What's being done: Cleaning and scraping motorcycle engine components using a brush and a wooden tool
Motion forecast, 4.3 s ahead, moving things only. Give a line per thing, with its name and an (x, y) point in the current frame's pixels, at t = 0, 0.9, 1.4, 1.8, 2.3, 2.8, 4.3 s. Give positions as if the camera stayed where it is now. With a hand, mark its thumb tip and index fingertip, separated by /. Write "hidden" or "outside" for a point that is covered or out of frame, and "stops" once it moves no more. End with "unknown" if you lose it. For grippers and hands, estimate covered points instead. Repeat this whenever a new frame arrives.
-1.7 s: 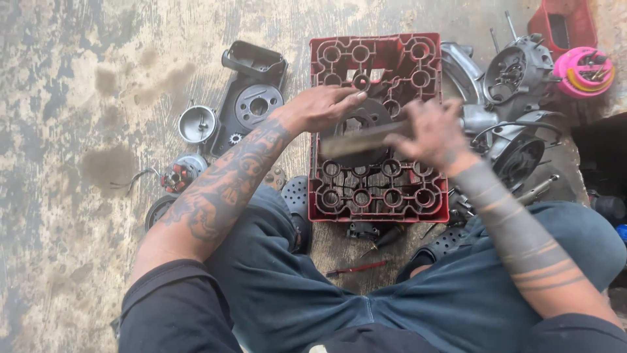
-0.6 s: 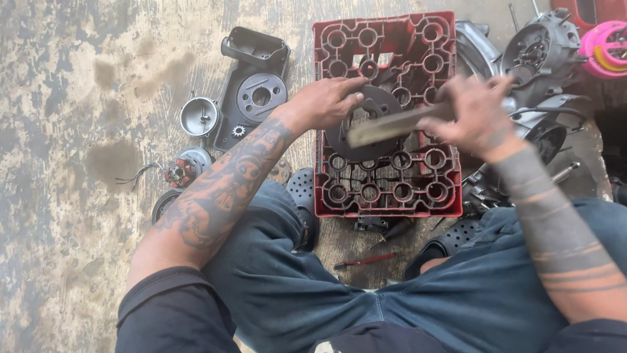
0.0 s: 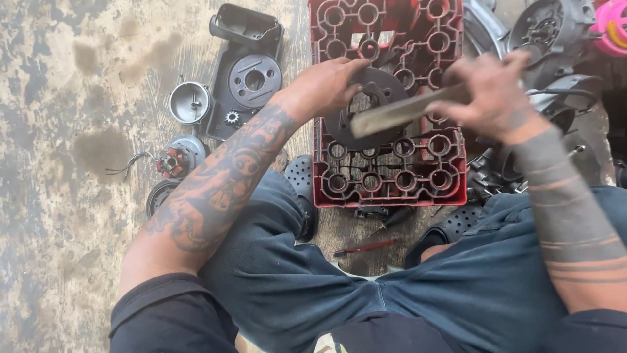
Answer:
long wooden-handled wire brush: (416, 107) (402, 133) (421, 93) (435, 76) (382, 128) (429, 81) (390, 127)
left hand: (361, 84)/(363, 58) (357, 87)/(364, 56) (356, 90)/(363, 56) (360, 90)/(371, 53) (356, 91)/(367, 55) (351, 85)/(357, 65) (348, 86)/(351, 75)
right hand: (429, 107)/(448, 84) (408, 132)/(427, 108) (438, 91)/(465, 69) (455, 77)/(485, 57) (394, 121)/(409, 94) (442, 77)/(475, 62) (397, 128)/(418, 107)

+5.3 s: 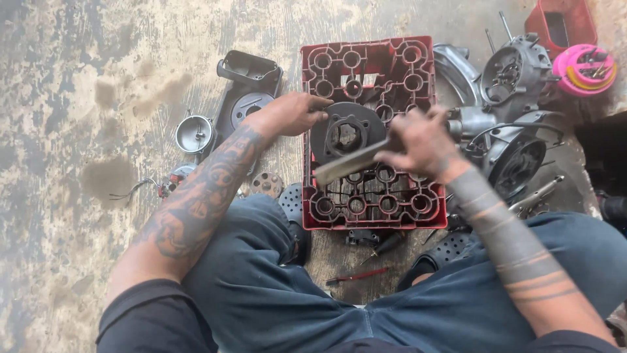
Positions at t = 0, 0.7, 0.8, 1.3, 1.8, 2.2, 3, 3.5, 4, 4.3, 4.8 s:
long wooden-handled wire brush: (366, 156) (370, 145) (399, 116) (359, 167) (397, 113) (375, 137) (370, 144) (374, 141) (365, 152) (357, 166) (394, 111)
right hand: (373, 157)/(394, 135) (378, 143)/(404, 117) (407, 115)/(431, 98) (368, 165)/(387, 145) (407, 117)/(432, 99) (385, 139)/(412, 117) (380, 146)/(402, 122) (382, 144)/(406, 123) (374, 153)/(397, 136) (365, 169)/(385, 149) (402, 112)/(427, 97)

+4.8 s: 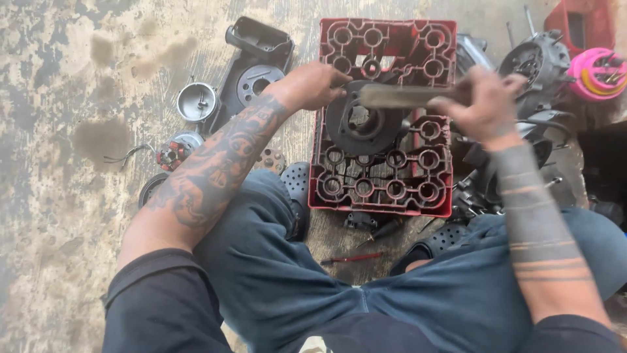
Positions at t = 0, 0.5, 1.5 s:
long wooden-handled wire brush: (419, 97) (400, 132) (424, 100)
right hand: (428, 99)/(455, 87) (409, 133)/(436, 115) (434, 104)/(460, 100)

